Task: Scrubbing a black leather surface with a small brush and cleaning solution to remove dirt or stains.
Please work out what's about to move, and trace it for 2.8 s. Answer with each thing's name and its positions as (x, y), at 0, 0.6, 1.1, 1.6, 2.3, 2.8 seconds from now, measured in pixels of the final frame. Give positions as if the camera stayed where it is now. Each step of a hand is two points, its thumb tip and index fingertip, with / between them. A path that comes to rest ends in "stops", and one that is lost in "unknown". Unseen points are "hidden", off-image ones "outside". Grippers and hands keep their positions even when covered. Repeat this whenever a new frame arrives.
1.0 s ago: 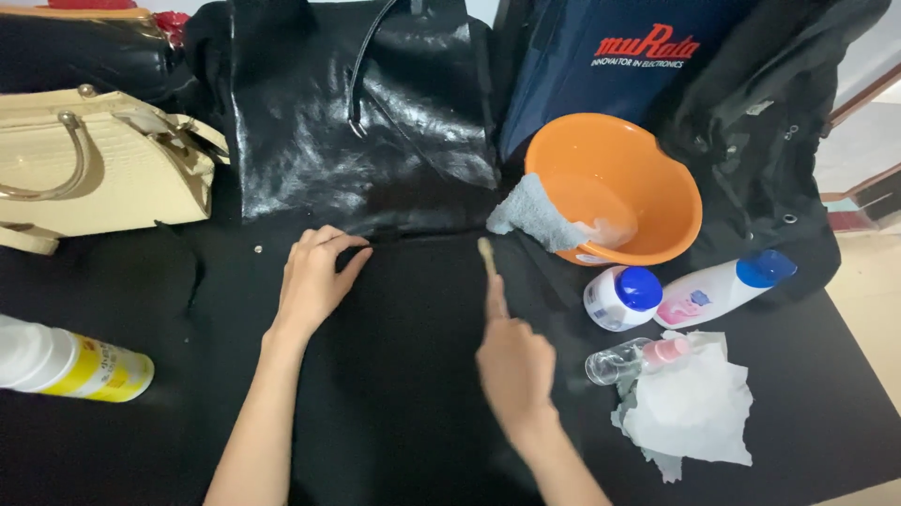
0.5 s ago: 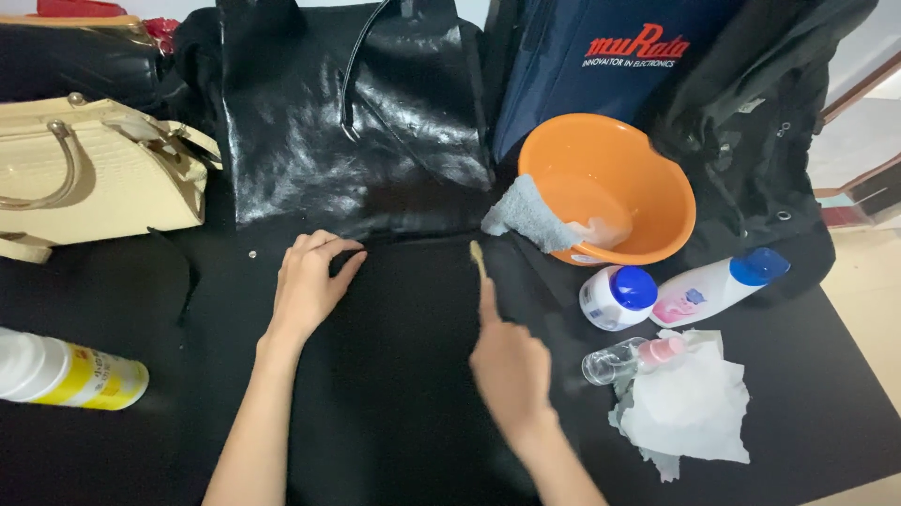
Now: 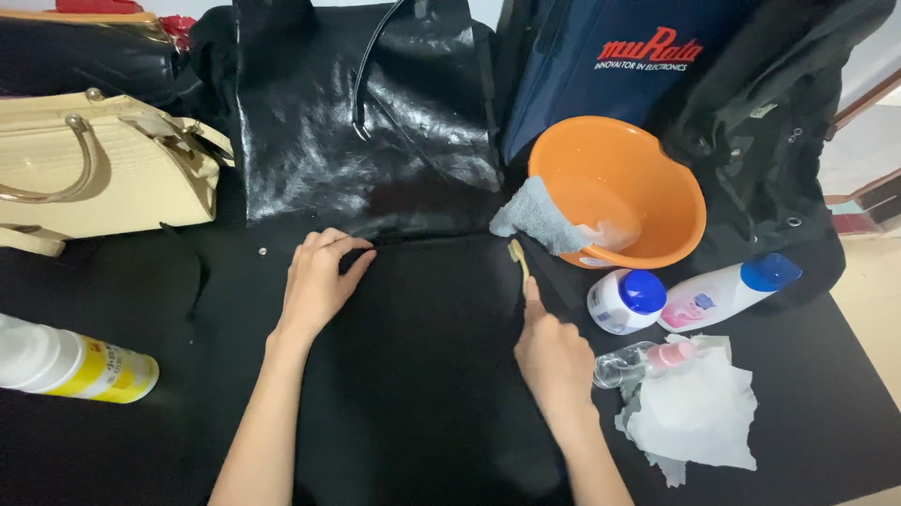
small yellowish toothbrush: (522, 263) (497, 269) (532, 273) (512, 280) (499, 285) (468, 288)
right hand: (530, 335)/(524, 284) (519, 346)/(510, 287) (536, 330)/(535, 290) (523, 355)/(520, 300) (515, 368)/(510, 305) (498, 370)/(487, 306)

